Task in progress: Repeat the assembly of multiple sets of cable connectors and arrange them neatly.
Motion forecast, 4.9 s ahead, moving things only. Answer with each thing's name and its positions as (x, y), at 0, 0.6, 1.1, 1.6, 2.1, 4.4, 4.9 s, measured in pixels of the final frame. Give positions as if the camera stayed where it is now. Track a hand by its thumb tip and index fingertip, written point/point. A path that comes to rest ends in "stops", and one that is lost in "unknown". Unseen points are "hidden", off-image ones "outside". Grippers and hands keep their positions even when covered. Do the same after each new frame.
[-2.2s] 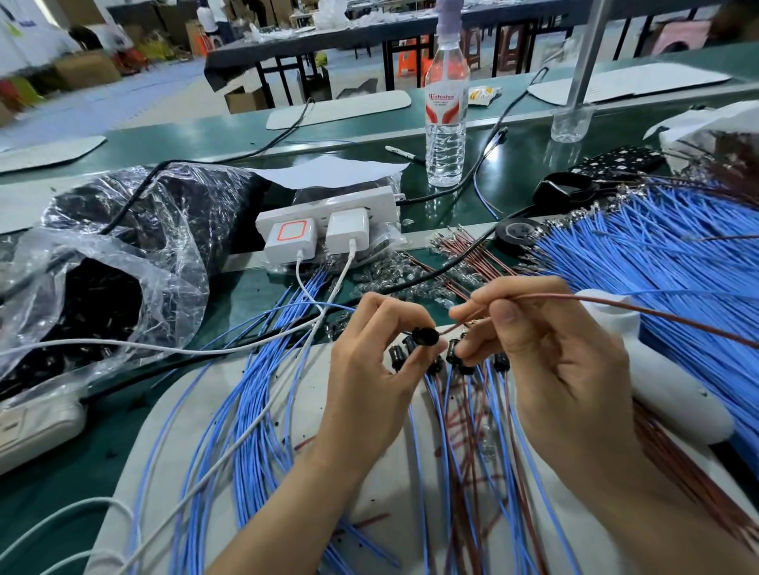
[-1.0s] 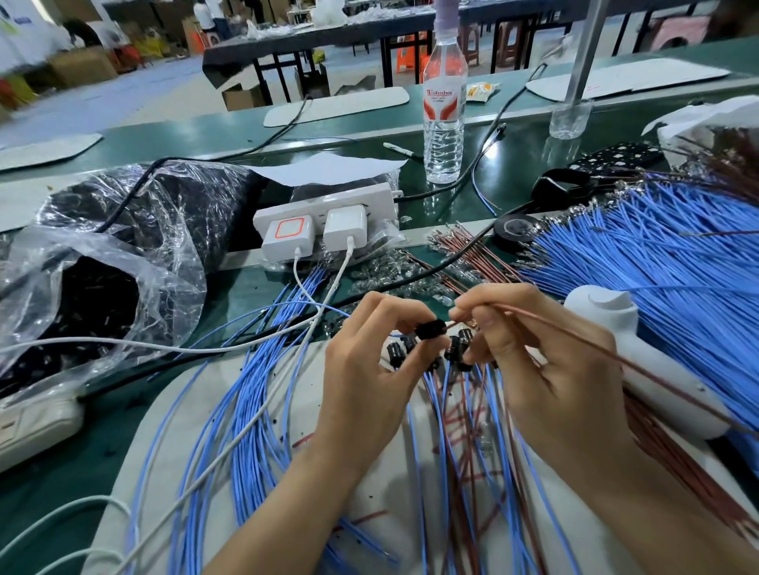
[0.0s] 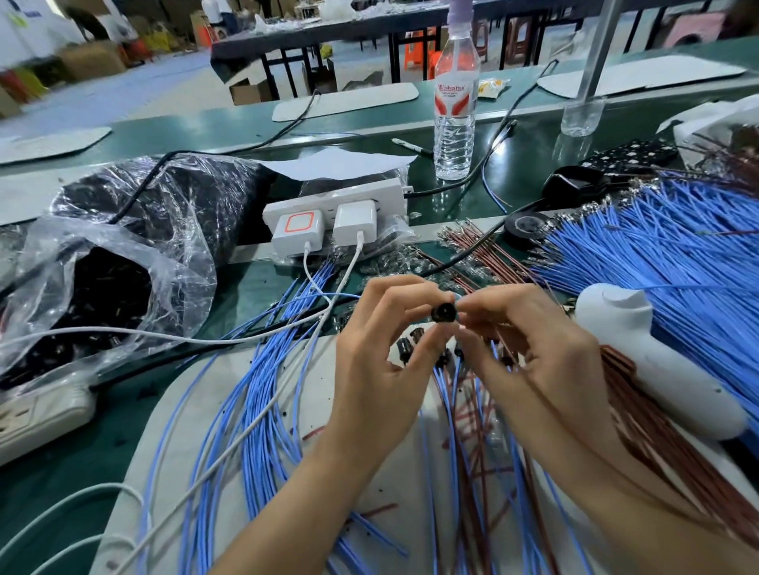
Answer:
black connector socket: (444, 313) (476, 334) (473, 332) (480, 342) (486, 347) (468, 329) (467, 328)
red-brown wire: (581, 441) (594, 467) (595, 469) (596, 476) (597, 482) hidden hidden
blue wire: (311, 296) (331, 297) (333, 296) (335, 296) (335, 295) (323, 299) (324, 301)
left hand: (449, 316)/(446, 293) (482, 335)/(477, 312) (479, 337)/(473, 316) (488, 341)/(480, 322) (492, 343)/(481, 325) (463, 329)/(469, 311) (464, 329)/(469, 309)
right hand: (460, 327)/(455, 303) (464, 330)/(463, 327) (464, 328)/(463, 324) (465, 341)/(472, 337) (472, 350)/(468, 342) unknown

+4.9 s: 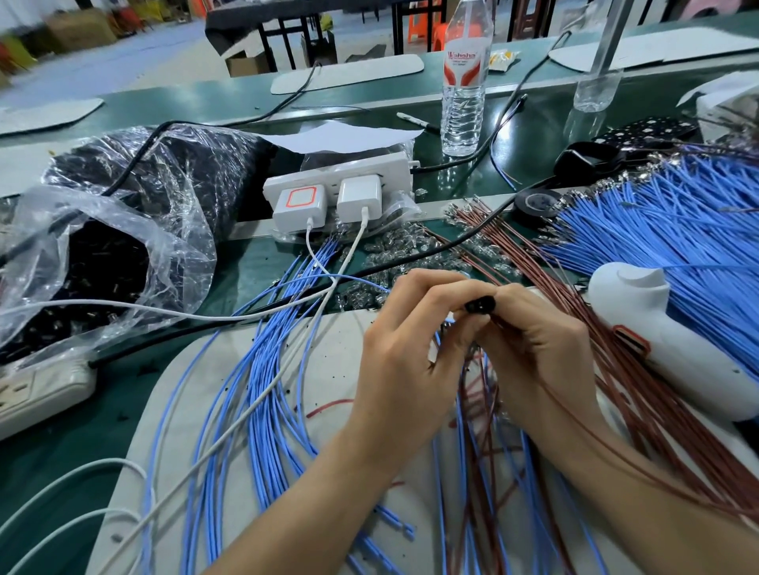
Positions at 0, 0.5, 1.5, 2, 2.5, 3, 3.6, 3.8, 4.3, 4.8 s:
black connector socket: (479, 305) (473, 300) (475, 305) (487, 319) (478, 308) (428, 276) (451, 289) (381, 265) (469, 295) (480, 302)
red-brown wire: hidden (603, 428) (651, 306) (650, 314) (638, 247) (534, 195) (413, 186) (429, 249) (473, 421) hidden
blue wire: (330, 275) (336, 265) (303, 272) (300, 275) (301, 273) (308, 275) (325, 272) (400, 299) (321, 266) (326, 266)
left hand: (476, 306)/(482, 285) (465, 299)/(474, 281) (472, 307)/(476, 288) (487, 321)/(491, 291) (471, 314)/(484, 285) (441, 285)/(438, 258) (455, 296)/(475, 264) (384, 265)/(403, 241) (473, 304)/(474, 253) (484, 308)/(483, 282)

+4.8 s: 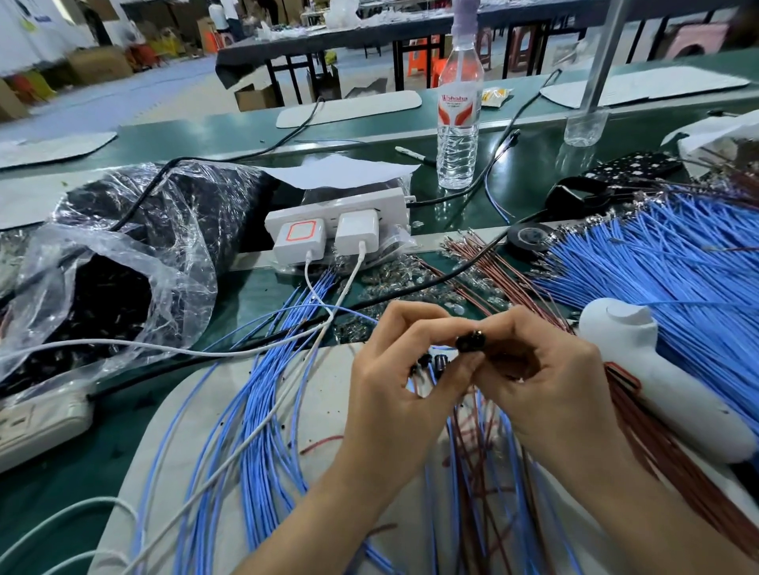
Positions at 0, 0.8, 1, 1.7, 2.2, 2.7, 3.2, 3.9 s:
blue wire: (320, 306) (333, 305) (332, 305) (337, 305) (339, 298) (333, 313) (331, 315) (320, 314)
left hand: (473, 348)/(472, 321) (483, 353)/(491, 327) (481, 357)/(484, 334) (478, 355)/(485, 329) (473, 351)/(482, 326) (477, 350)/(481, 323) (463, 345)/(469, 320) (466, 354)/(472, 331)
right hand: (456, 358)/(464, 348) (453, 361)/(458, 353) (450, 363)/(454, 356) (468, 349)/(465, 344) (476, 350)/(467, 344) (460, 345)/(466, 349) (478, 346)/(458, 326) (476, 360)/(460, 338)

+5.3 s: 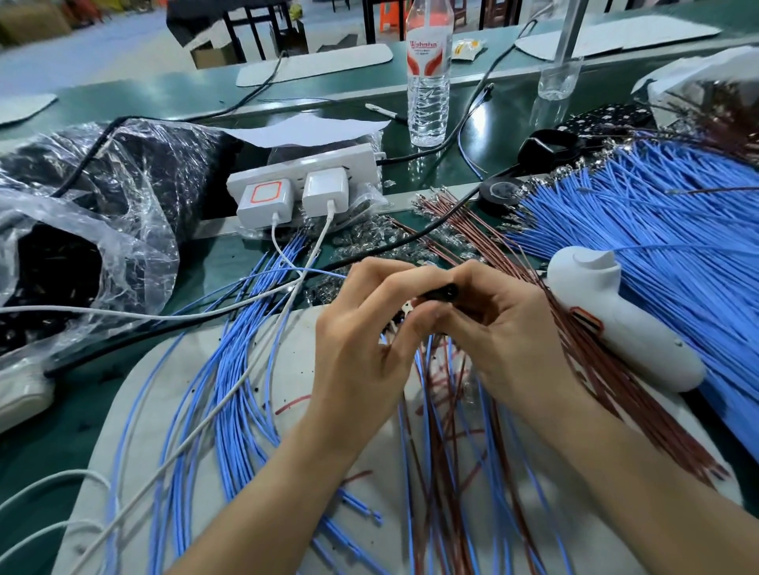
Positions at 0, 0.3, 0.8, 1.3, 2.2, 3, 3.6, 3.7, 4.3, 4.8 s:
black connector socket: (441, 293) (440, 291) (446, 295) (448, 298) (440, 294) (306, 252) (402, 282) (407, 282) (420, 285) (424, 288)
red-brown wire: hidden hidden hidden hidden hidden (382, 363) (390, 423) (394, 429) (405, 438) (373, 455)
blue wire: (294, 269) (293, 269) (291, 265) (292, 262) (295, 257) (192, 230) (253, 248) (261, 249) (284, 254) (270, 261)
left hand: (438, 292)/(442, 265) (436, 292)/(442, 267) (439, 296)/(448, 260) (447, 297)/(456, 269) (436, 299)/(451, 277) (319, 249)/(317, 239) (410, 289)/(419, 271) (410, 290)/(422, 268) (419, 295)/(433, 264) (435, 292)/(438, 271)
right hand: (412, 302)/(426, 300) (410, 305)/(430, 308) (419, 308)/(427, 303) (427, 311)/(429, 304) (430, 311)/(430, 289) (387, 271)/(377, 261) (433, 284)/(431, 274) (445, 279)/(438, 261) (441, 284)/(446, 272) (445, 282)/(441, 259)

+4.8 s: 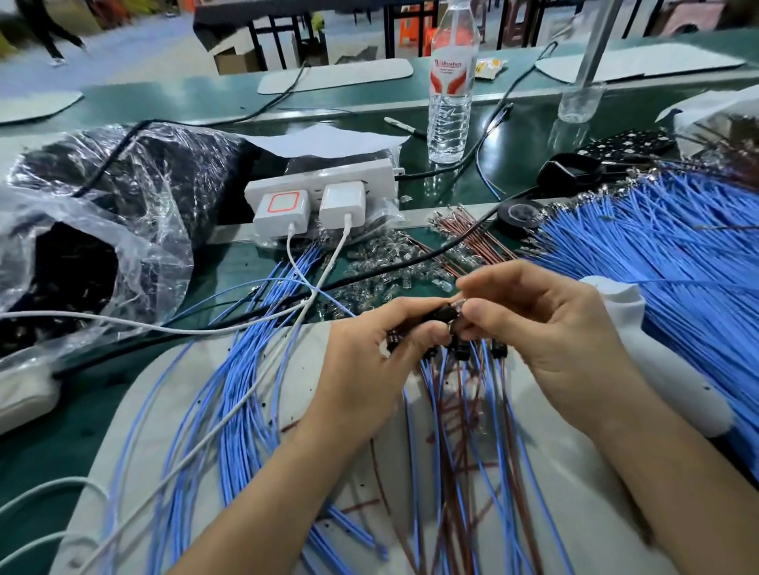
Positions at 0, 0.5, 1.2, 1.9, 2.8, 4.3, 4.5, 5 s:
black connector socket: (440, 315) (443, 325) (442, 318) (451, 316) (435, 322) (511, 269) (478, 301) (480, 302)
red-brown wire: (381, 486) (375, 485) (386, 483) (389, 487) (380, 490) (494, 409) (493, 426) (494, 428)
blue wire: (287, 280) (282, 278) (281, 273) (288, 276) (287, 272) (475, 411) (482, 420) (484, 415)
left hand: (451, 320)/(455, 299) (448, 334)/(453, 311) (455, 329)/(457, 315) (449, 316)/(459, 297) (453, 328)/(444, 314) (411, 539)/(414, 513) (349, 383)/(343, 394) (259, 330)/(269, 311)
right hand: (463, 312)/(459, 288) (466, 318)/(455, 314) (464, 313)/(455, 306) (484, 294)/(417, 306) (453, 315)/(452, 325) (501, 282)/(520, 216) (472, 315)/(471, 275) (479, 306)/(470, 267)

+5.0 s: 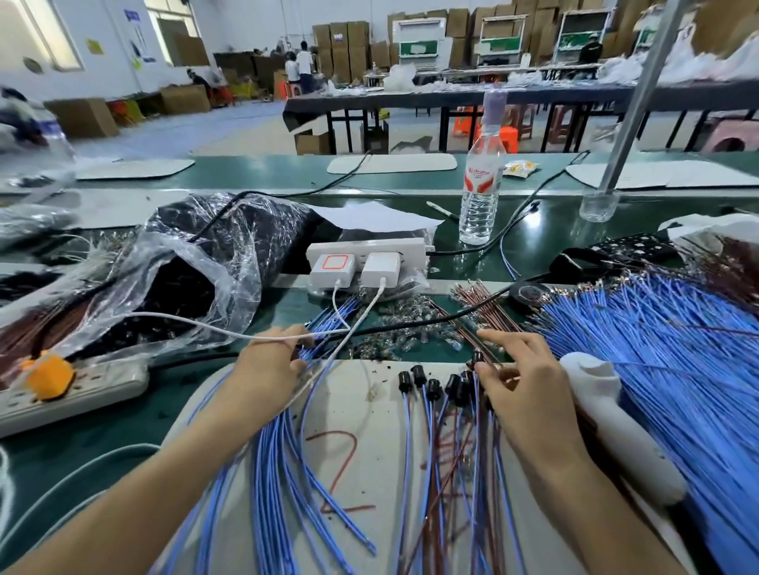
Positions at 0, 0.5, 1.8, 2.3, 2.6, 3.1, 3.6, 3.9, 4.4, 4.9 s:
black connector socket: hidden hidden (450, 331) (404, 234) (411, 274) (424, 354) (418, 346) (429, 350) (434, 359) (442, 366)
blue wire: hidden (185, 398) hidden (494, 384) (535, 344) (540, 340) (548, 323) (557, 321) (551, 323) (543, 325)
left hand: (300, 358)/(310, 344) (172, 286)/(171, 286) (438, 323)/(458, 327) (403, 209)/(408, 227) (356, 272)/(357, 279) (425, 346)/(432, 334) (432, 350)/(429, 323) (427, 360)/(442, 327) (444, 366)/(440, 347) (452, 379)/(435, 370)
right hand: (478, 362)/(473, 329) (481, 360)/(479, 334) (442, 393)/(420, 365) (481, 333)/(479, 359) (545, 310)/(532, 308) (577, 314)/(554, 305) (512, 324)/(515, 317) (526, 321)/(516, 313) (515, 325)/(504, 317) (509, 343)/(496, 318)

